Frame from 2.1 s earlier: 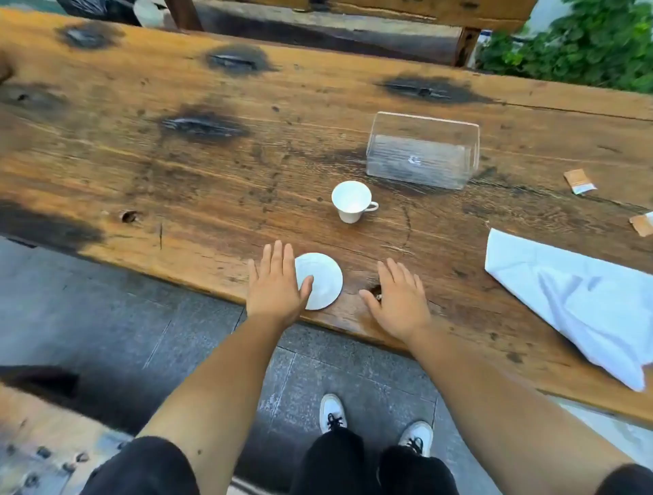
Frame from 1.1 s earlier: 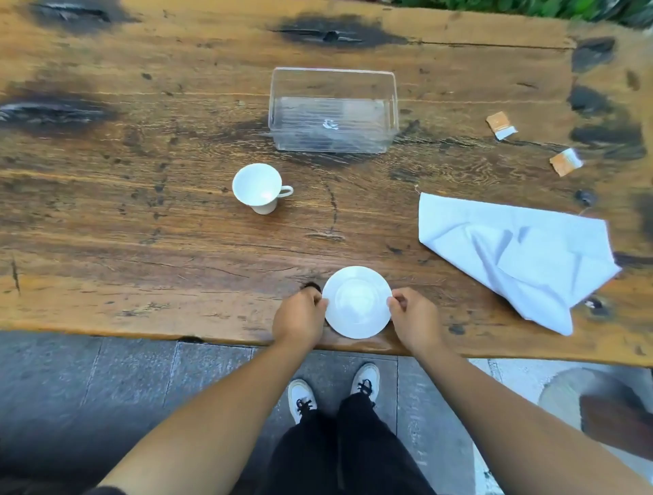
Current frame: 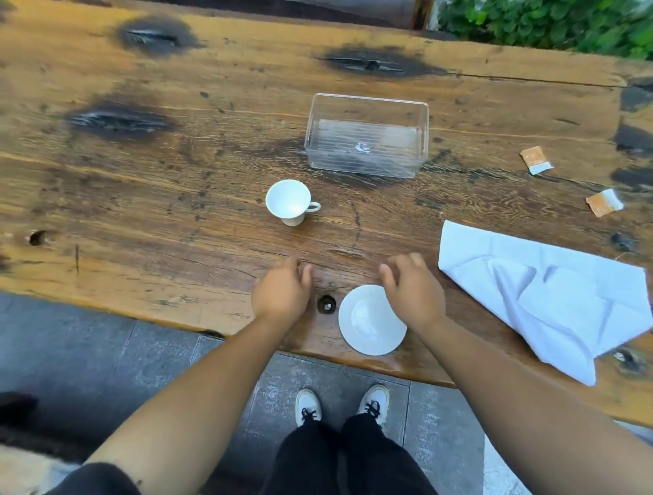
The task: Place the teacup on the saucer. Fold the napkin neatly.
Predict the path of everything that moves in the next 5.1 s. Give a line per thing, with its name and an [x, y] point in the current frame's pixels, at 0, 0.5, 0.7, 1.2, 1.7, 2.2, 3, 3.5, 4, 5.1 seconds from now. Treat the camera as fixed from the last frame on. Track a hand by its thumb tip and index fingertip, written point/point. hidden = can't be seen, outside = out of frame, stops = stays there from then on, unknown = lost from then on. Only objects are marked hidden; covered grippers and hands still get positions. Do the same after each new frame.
white teacup: [290, 202] [289, 201] [293, 202] [375, 292] [379, 317] stops
white cloth napkin: [548, 292] [548, 292] [548, 292] [548, 292] [548, 292] [548, 292] [518, 298] [522, 297] [593, 292] [641, 278]
left hand: [308, 263]/[300, 268] [261, 197]/[266, 198] [268, 200]/[281, 205] [347, 287]/[362, 293] [354, 313]/[364, 314] [386, 288]/[384, 266] [513, 296]/[520, 287] [508, 308]/[513, 307] [510, 266]/[524, 263] [524, 340]/[518, 332]
right hand: [384, 265]/[389, 264] [309, 191]/[308, 199] [315, 194]/[312, 203] [405, 286]/[393, 303] [408, 312]/[396, 323] [471, 314]/[465, 313] [591, 294]/[567, 269] [603, 303]/[577, 280] outside outside

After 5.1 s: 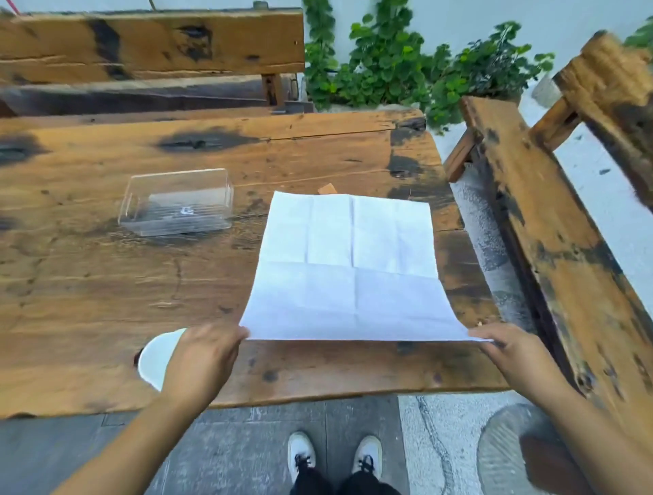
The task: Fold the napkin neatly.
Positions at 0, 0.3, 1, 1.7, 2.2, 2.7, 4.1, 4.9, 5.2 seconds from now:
white cloth napkin: [354, 270] [354, 316] [354, 299] [352, 304] [352, 304] [357, 304] [326, 305] [348, 334] [349, 344]
left hand: [232, 343]/[244, 339] [243, 403]/[247, 403] [265, 266]/[269, 267] [330, 313]/[320, 287] [309, 309]/[292, 281] [311, 310]/[294, 283] [306, 354]/[304, 326] [317, 401]/[313, 353] [301, 388]/[307, 377]
right hand: [481, 350]/[470, 342] [469, 382]/[462, 381] [437, 255]/[443, 264] [372, 304]/[379, 281] [394, 294]/[413, 272] [435, 298]/[436, 303] [340, 291]/[337, 282] [384, 407]/[377, 360] [391, 381]/[386, 370]

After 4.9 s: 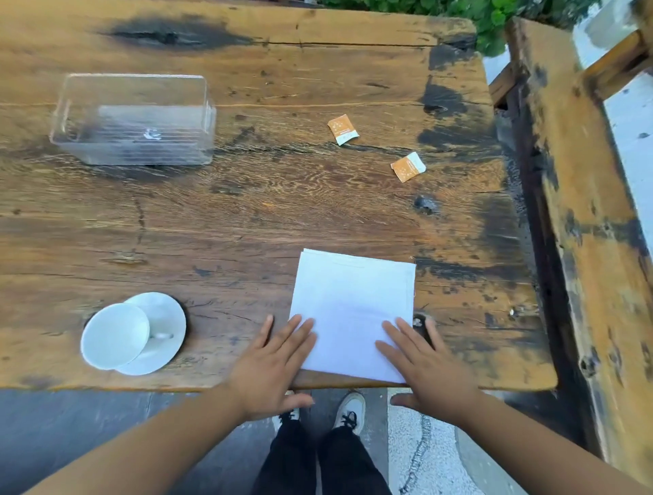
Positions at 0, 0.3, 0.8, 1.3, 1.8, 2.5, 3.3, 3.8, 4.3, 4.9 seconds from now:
white cloth napkin: [354, 314] [356, 330] [365, 301] [368, 293] [354, 288] [340, 348] [345, 317] [339, 319] [290, 336] [244, 324]
left hand: [312, 394]/[310, 334] [294, 381]/[302, 367] [315, 270]/[310, 253] [351, 306]/[351, 272] [353, 328]/[339, 288] [301, 398]/[315, 374] [324, 300]/[317, 309] [334, 323]/[332, 285] [281, 344]/[276, 308] [225, 340]/[229, 305]
right hand: [391, 404]/[385, 346] [405, 379]/[399, 364] [411, 296]/[423, 284] [378, 303]/[393, 273] [385, 292]/[389, 262] [366, 401]/[362, 382] [367, 306]/[376, 302] [342, 327]/[348, 296] [290, 354]/[301, 315] [239, 344]/[255, 307]

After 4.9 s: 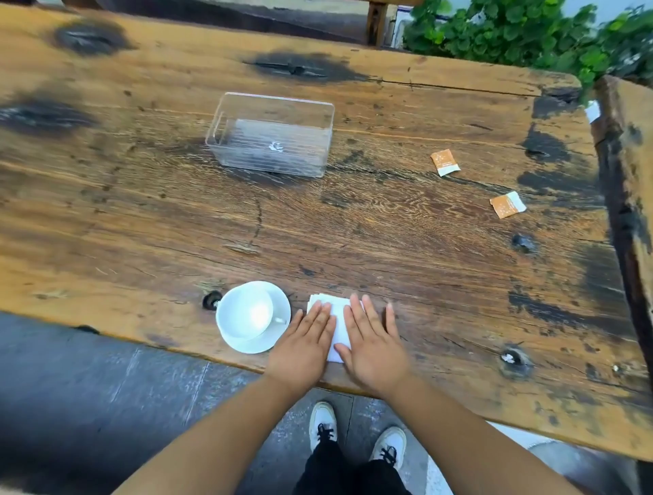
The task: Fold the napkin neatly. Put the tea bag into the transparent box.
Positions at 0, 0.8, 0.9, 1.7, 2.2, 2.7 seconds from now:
white cloth napkin: [335, 327] [344, 342] [344, 342] hidden hidden hidden
orange and white tea bag: [445, 162] [445, 162] [445, 162] [444, 170] [307, 110] [256, 112]
orange and white tea bag: [507, 204] [507, 204] [507, 204] [505, 205] [379, 119] [300, 124]
left hand: [324, 338]/[331, 306] [439, 241]/[411, 201] [445, 222]/[421, 190] [442, 159]/[447, 156] [313, 106]/[307, 112] [264, 104]/[241, 94]
right hand: [339, 343]/[351, 312] [498, 263]/[504, 255] [512, 244]/[517, 238] [502, 207]/[507, 202] [381, 117]/[379, 111] [301, 111]/[313, 109]

